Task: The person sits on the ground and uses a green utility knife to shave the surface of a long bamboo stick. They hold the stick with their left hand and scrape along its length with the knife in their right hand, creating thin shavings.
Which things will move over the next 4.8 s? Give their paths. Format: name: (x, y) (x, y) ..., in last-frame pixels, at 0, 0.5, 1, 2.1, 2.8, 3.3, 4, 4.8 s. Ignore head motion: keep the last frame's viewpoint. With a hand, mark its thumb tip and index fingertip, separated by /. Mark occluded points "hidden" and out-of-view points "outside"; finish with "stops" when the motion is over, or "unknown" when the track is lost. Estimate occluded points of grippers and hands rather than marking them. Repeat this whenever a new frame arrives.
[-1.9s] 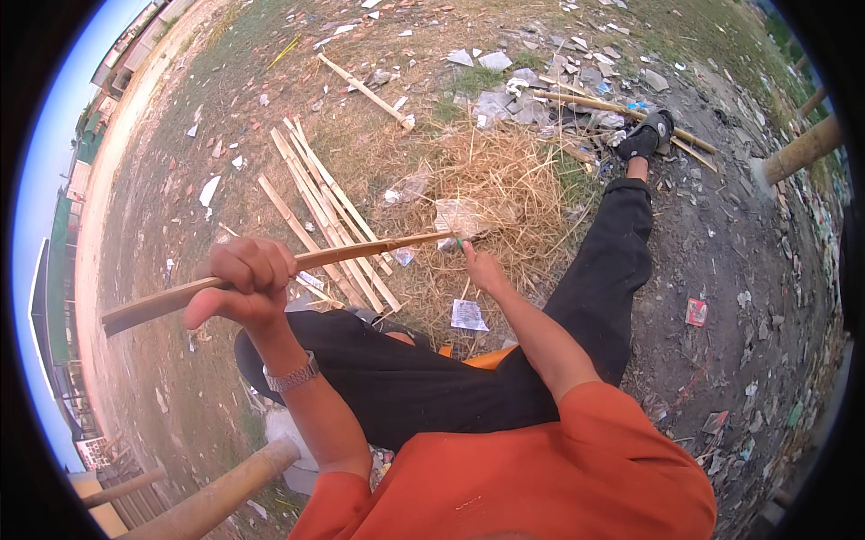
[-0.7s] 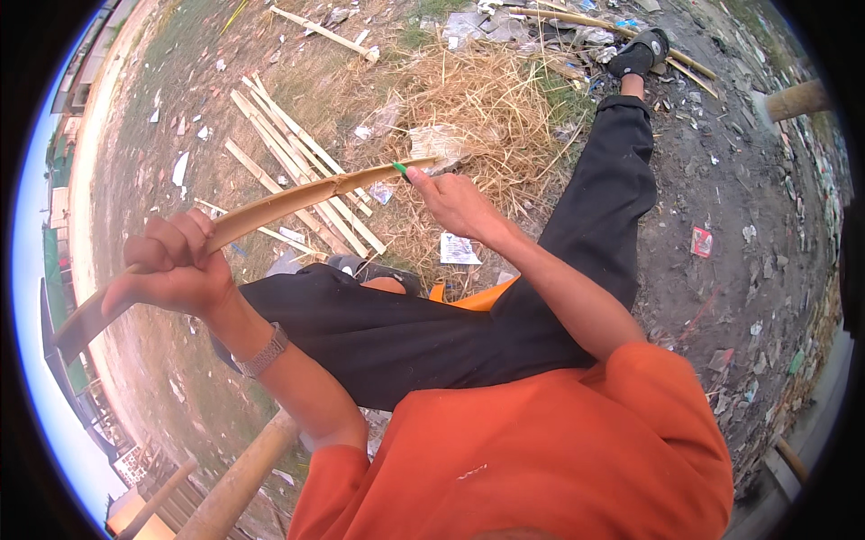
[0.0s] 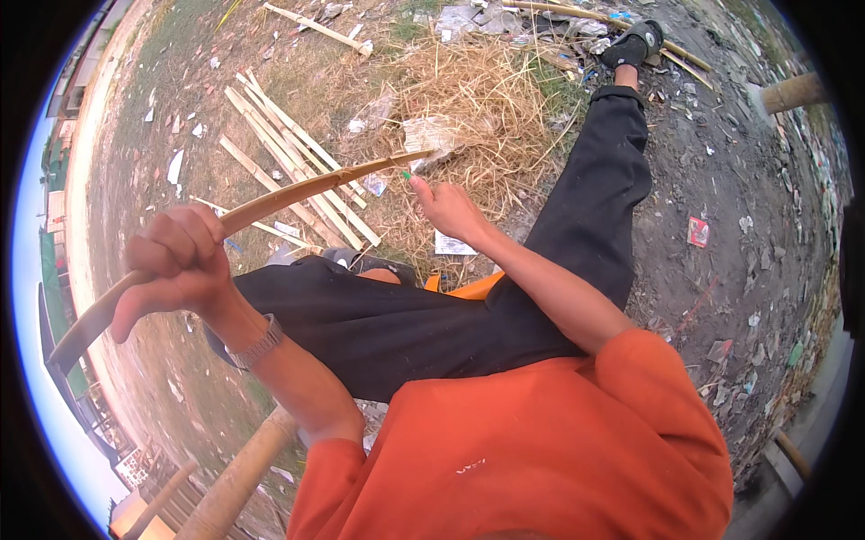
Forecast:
green utility knife: (407, 177) (407, 176) (440, 169) (385, 185) (396, 183) (411, 188) (434, 184) (394, 183)
left hand: (118, 340)/(166, 270) (121, 344)/(167, 270) (120, 344)/(168, 269) (118, 344)/(167, 272) (126, 355)/(174, 275) (104, 307)/(162, 255) stops
right hand: (413, 180)/(442, 220) (421, 179)/(445, 215) (445, 169)/(461, 190) (399, 187)/(433, 227) (409, 189)/(434, 225) (429, 181)/(422, 227) (430, 176)/(411, 200) (426, 210)/(404, 170)

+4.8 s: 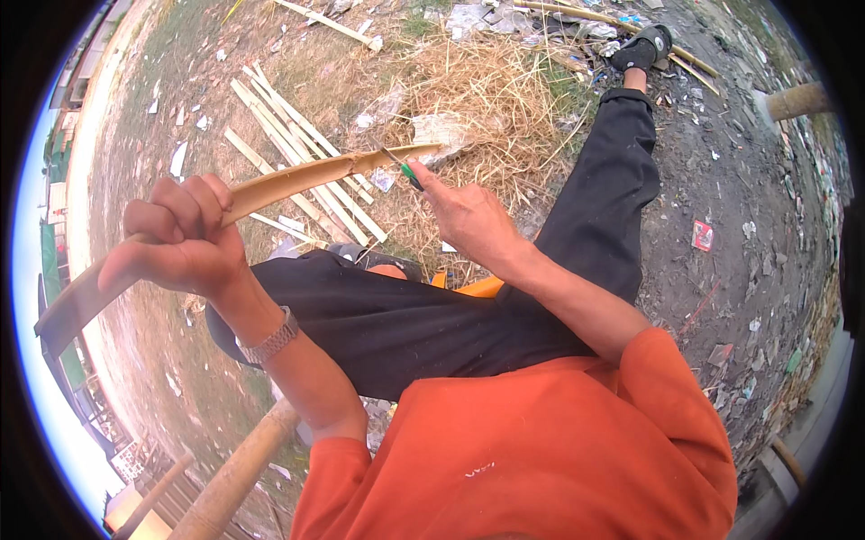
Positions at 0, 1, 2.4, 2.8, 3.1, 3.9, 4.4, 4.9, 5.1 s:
long split bamboo strip: (277, 185) (292, 177) (293, 172) (281, 174) (289, 173) (293, 176) (298, 171) stops
green utility knife: (409, 174) (421, 163) (456, 154) (436, 152) (406, 163) (428, 164) (433, 159) (444, 158) (455, 159)
left hand: (100, 289)/(172, 239) (102, 293)/(168, 235) (91, 259)/(167, 232) (91, 258)/(163, 233) (90, 266)/(163, 238) (89, 266)/(164, 240) (89, 271)/(165, 239) (90, 270)/(167, 234) (96, 274)/(172, 231)
right hand: (441, 204)/(421, 162) (454, 192)/(434, 157) (474, 175)/(461, 153) (446, 158)/(452, 176) (421, 169)/(424, 189) (438, 171)/(445, 189) (444, 167)/(451, 186) (451, 164)/(458, 181) (462, 164)/(467, 181)

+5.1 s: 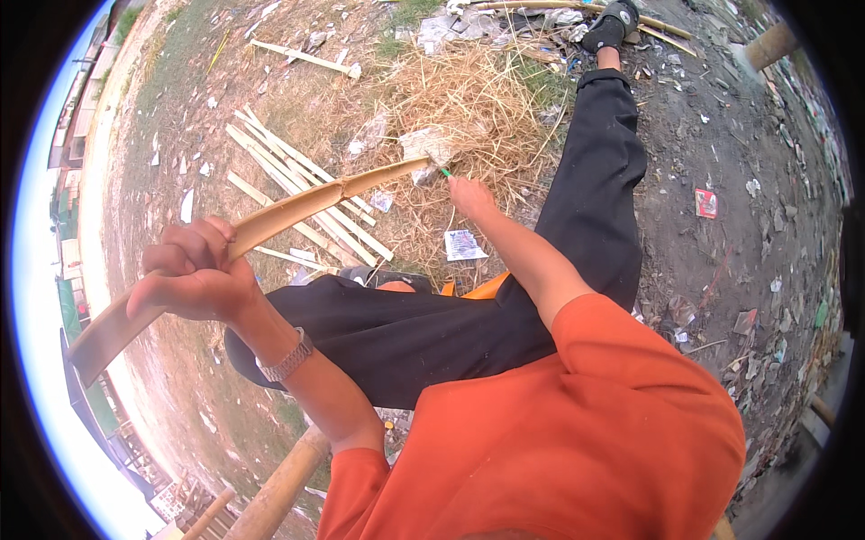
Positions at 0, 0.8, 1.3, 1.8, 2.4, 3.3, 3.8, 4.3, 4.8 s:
long split bamboo strip: (284, 213) (291, 225) (279, 236) (295, 219) (270, 211) (269, 236) (289, 222) stops
green utility knife: (445, 173) (405, 193) (435, 172) (427, 182) (459, 182) (405, 193) (412, 192) (419, 187) (431, 179)
left hand: (124, 312)/(184, 274) (145, 368)/(187, 308) (154, 348)/(197, 296) (143, 351)/(189, 295) (144, 323)/(194, 283) (160, 348)/(202, 290) (151, 357)/(193, 293) stops
right hand: (452, 176)/(460, 191) (416, 199)/(436, 222) (448, 182)/(458, 208) (437, 189)/(452, 214) (459, 185)/(477, 202) (420, 199)/(437, 226) (424, 196)/(443, 227) (427, 194)/(450, 227) (439, 188)/(454, 209)

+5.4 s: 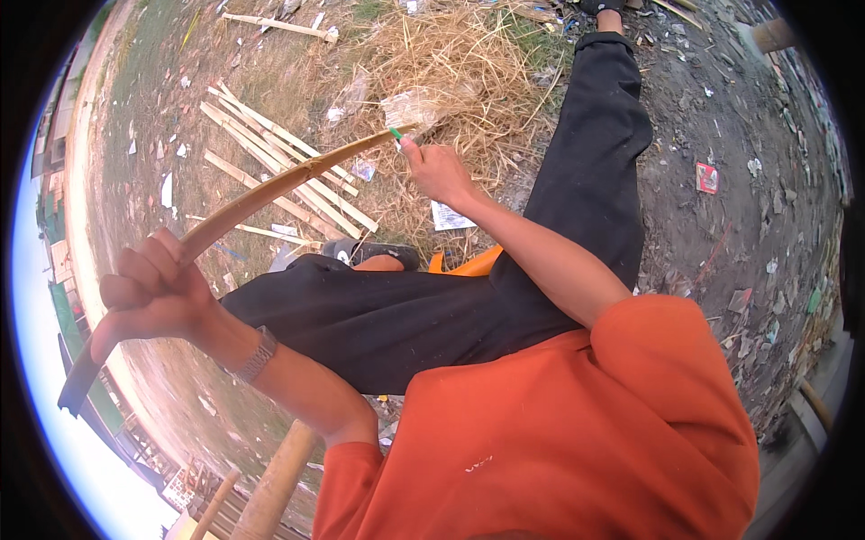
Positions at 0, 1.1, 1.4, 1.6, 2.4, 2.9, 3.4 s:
long split bamboo strip: (251, 200) (236, 209) (227, 212) (226, 221) (216, 224) (225, 207) (228, 217)
green utility knife: (397, 136) (423, 123) (356, 145) (357, 151) (365, 152) (432, 160) (400, 147)
left hand: (100, 371)/(139, 308) (80, 335)/(135, 302) (73, 316)/(131, 299) (78, 317)/(134, 306) (81, 303)/(132, 295) stops
right hand: (409, 146)/(425, 177) (426, 127)/(441, 152) (367, 148)/(391, 184) (367, 158)/(389, 182) (379, 157)/(401, 189) (428, 158)/(443, 180) (414, 155)/(430, 184)

